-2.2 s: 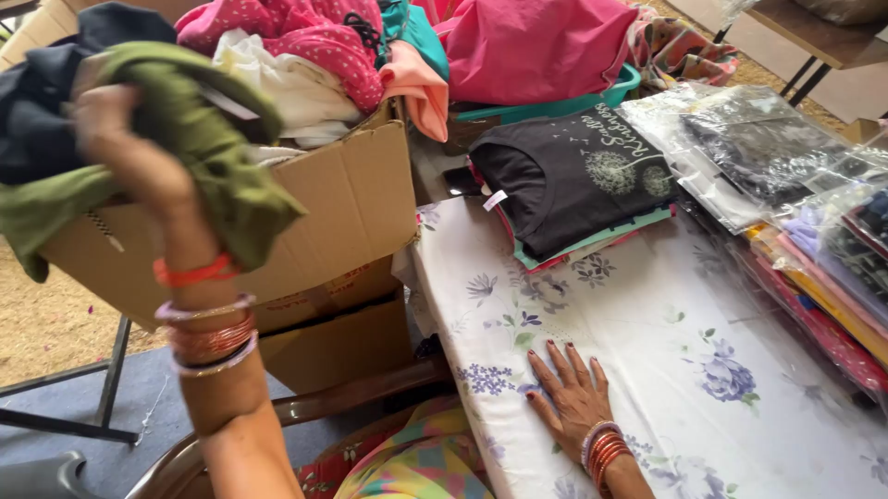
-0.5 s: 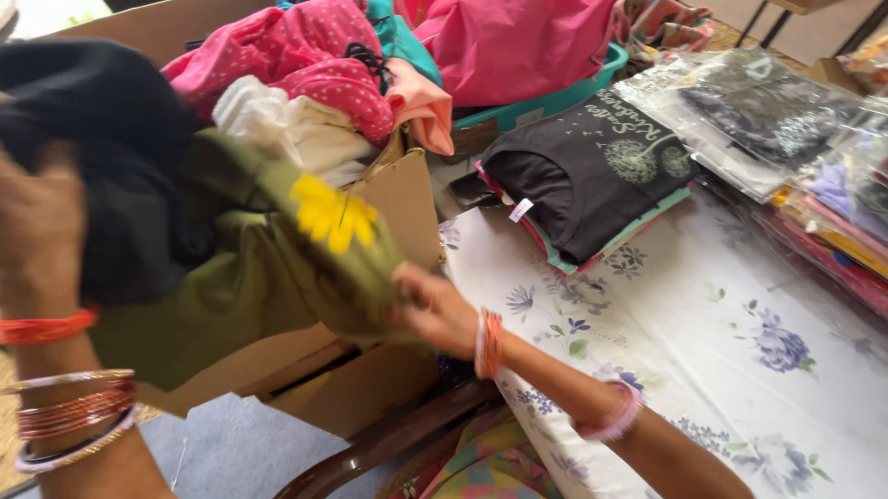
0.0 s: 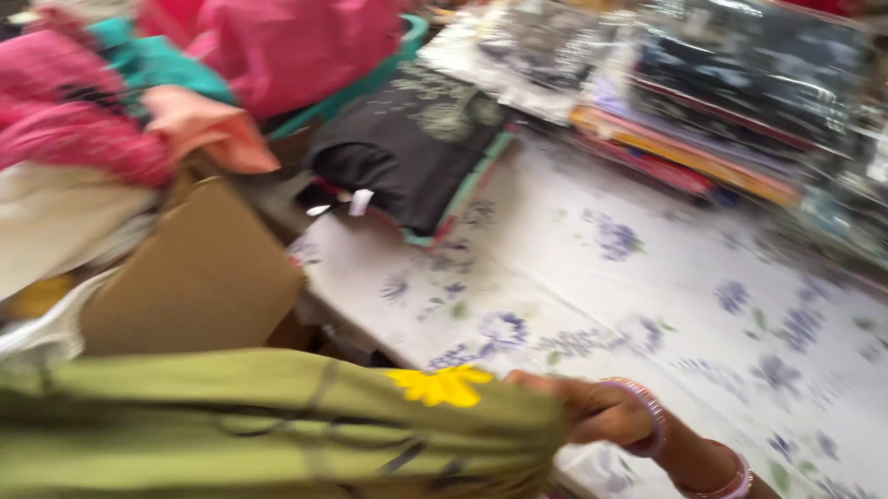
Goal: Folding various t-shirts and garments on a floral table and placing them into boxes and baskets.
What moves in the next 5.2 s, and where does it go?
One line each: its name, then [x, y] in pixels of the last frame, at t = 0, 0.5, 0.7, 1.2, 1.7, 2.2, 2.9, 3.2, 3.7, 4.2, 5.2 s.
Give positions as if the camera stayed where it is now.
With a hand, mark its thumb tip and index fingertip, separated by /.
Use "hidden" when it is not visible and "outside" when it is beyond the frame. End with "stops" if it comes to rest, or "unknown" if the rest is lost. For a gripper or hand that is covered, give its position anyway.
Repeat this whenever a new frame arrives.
olive green t-shirt with yellow flower print: [305, 423] [830, 435] [676, 433] [704, 447] [837, 472] outside [711, 370] [713, 376] [730, 404] [755, 425] [722, 377]
right hand: [563, 435]/[541, 415] outside/[886, 382] [874, 445]/[819, 383] outside/[768, 453] outside outside outside/[788, 463] outside outside outside outside

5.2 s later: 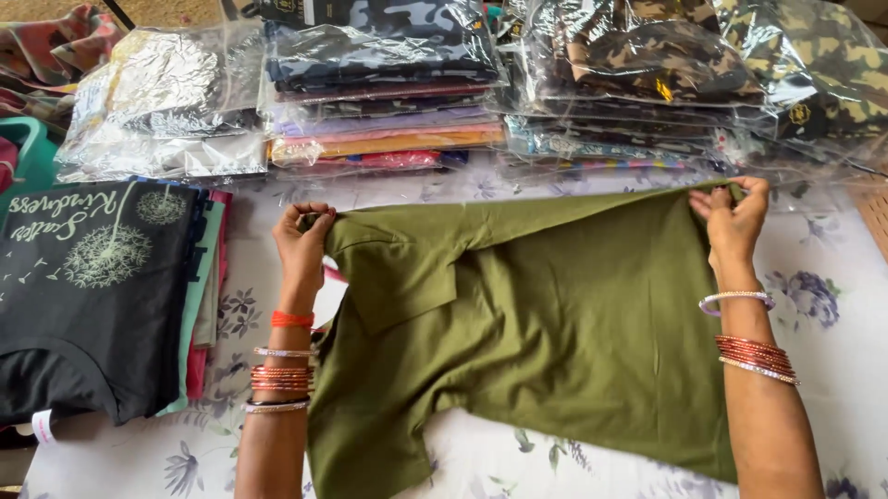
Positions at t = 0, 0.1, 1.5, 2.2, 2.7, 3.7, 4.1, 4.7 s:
olive green t-shirt with yellow flower print: [520, 326] [521, 318] [528, 311] [525, 311] [551, 366] [546, 366] [528, 371] [521, 354]
left hand: [331, 213]/[324, 207] [338, 215]/[330, 206] [336, 428]/[287, 396] [329, 484]/[290, 440] outside [325, 447]/[284, 427] [279, 449]/[265, 423] [265, 422]/[245, 401]
right hand: [720, 188]/[733, 179] [707, 181]/[725, 172] [708, 483]/[704, 433] [785, 421]/[779, 414] [829, 472]/[822, 463] [327, 300]/[301, 290] [328, 260]/[311, 256] [341, 296]/[317, 276]

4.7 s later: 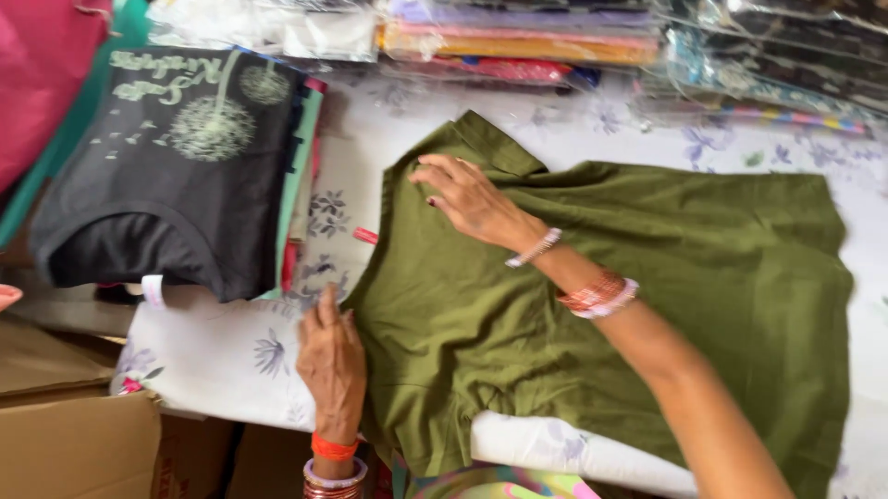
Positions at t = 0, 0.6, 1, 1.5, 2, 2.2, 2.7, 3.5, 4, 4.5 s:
olive green t-shirt with yellow flower print: [597, 298] [534, 289] [540, 282] [594, 313] [631, 312] [623, 321] [583, 274] [612, 278] [582, 302] [590, 284]
left hand: [348, 314]/[333, 291] [403, 384]/[385, 370] [396, 408]/[393, 402] [429, 456]/[458, 418] [528, 374]/[528, 352] [758, 290]/[770, 272] [780, 191]/[792, 173] [849, 153]/[882, 143] [827, 200]/outside [568, 127]/[579, 104]
right hand: [438, 203]/[420, 178] [870, 479]/[884, 477] [813, 488]/outside [865, 494]/outside [867, 468]/outside [822, 478]/[874, 471] [754, 483]/[776, 463] [800, 490]/[803, 470] unknown

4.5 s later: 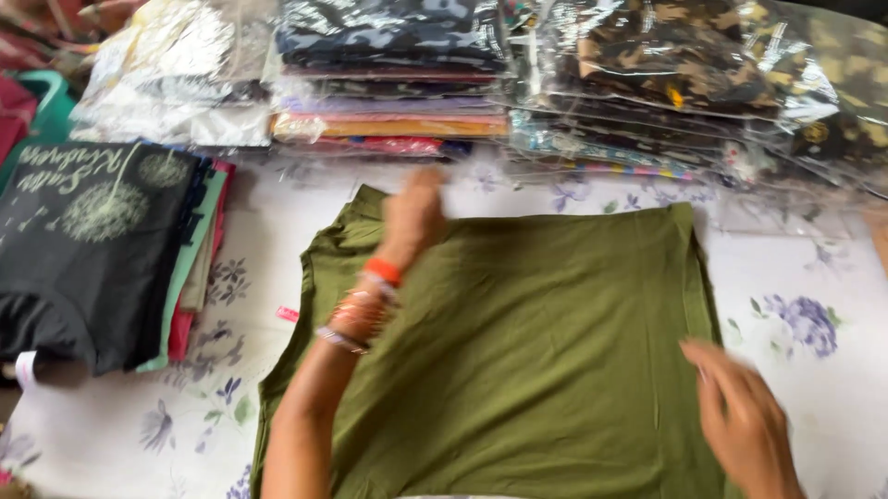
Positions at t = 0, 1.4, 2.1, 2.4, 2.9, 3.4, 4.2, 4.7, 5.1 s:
olive green t-shirt with yellow flower print: [486, 353] [486, 353] [486, 353] [493, 336] [497, 350] [478, 343] [496, 343] stops
left hand: [438, 203]/[442, 183] [399, 266]/[373, 221] [321, 236]/[318, 208] [330, 245]/[310, 216] [308, 244]/[292, 242] [264, 377]/[228, 387] [261, 403]/[248, 410] [251, 413]/[242, 401] [273, 398]/[257, 374]
right hand: [707, 377]/[695, 352] [512, 268]/[518, 228] [635, 249]/[669, 227] [550, 370]/[566, 315] [673, 416]/[701, 371] [665, 403]/[691, 360] outside outside outside

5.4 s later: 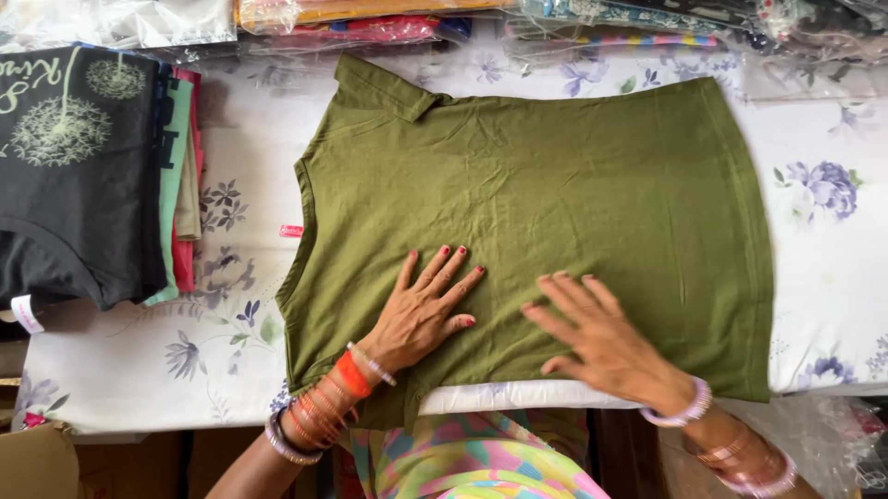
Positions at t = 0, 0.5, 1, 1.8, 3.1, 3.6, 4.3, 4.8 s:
left hand: [466, 315]/[470, 262] [360, 221]/[352, 183] [422, 197]/[429, 160] [327, 216]/[330, 180] [434, 160]/[416, 112] [405, 117]/[400, 83] [398, 118]/[396, 85] [391, 121]/[362, 100]
right hand: [550, 368]/[534, 307] [560, 431]/[524, 388] [498, 419]/[462, 385] [409, 454]/[367, 429] [475, 233]/[464, 183] [559, 118]/[574, 75] [443, 113]/[457, 69] [508, 197]/[514, 147]

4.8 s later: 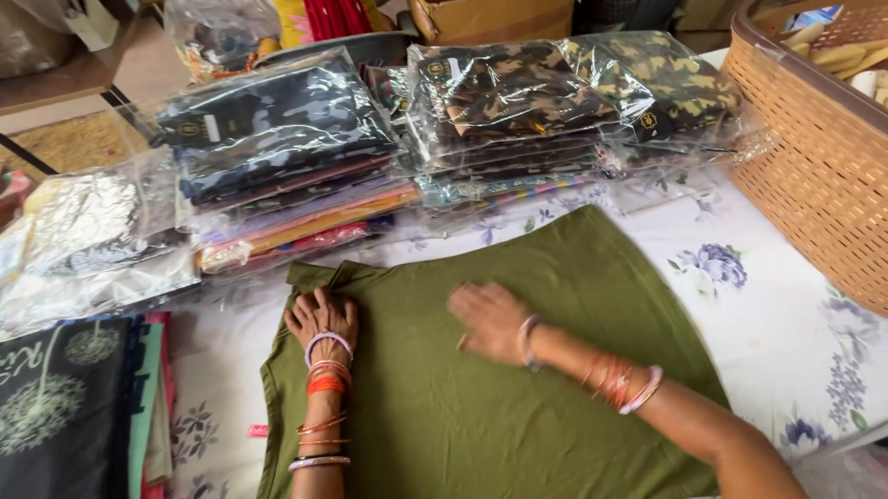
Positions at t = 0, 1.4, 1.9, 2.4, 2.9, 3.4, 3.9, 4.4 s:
left hand: [349, 302]/[321, 292] [343, 319]/[304, 303] [338, 347]/[322, 318] [369, 349]/[340, 318] [376, 439]/[355, 393] [411, 440]/[372, 389] outside/[376, 450] outside/[383, 453]
right hand: [464, 342]/[457, 298] [509, 281]/[528, 242] [607, 297]/[627, 260] [611, 296]/[640, 259] [616, 395]/[628, 343] [604, 407]/[624, 350] [641, 452]/[654, 390] [590, 456]/[596, 390]

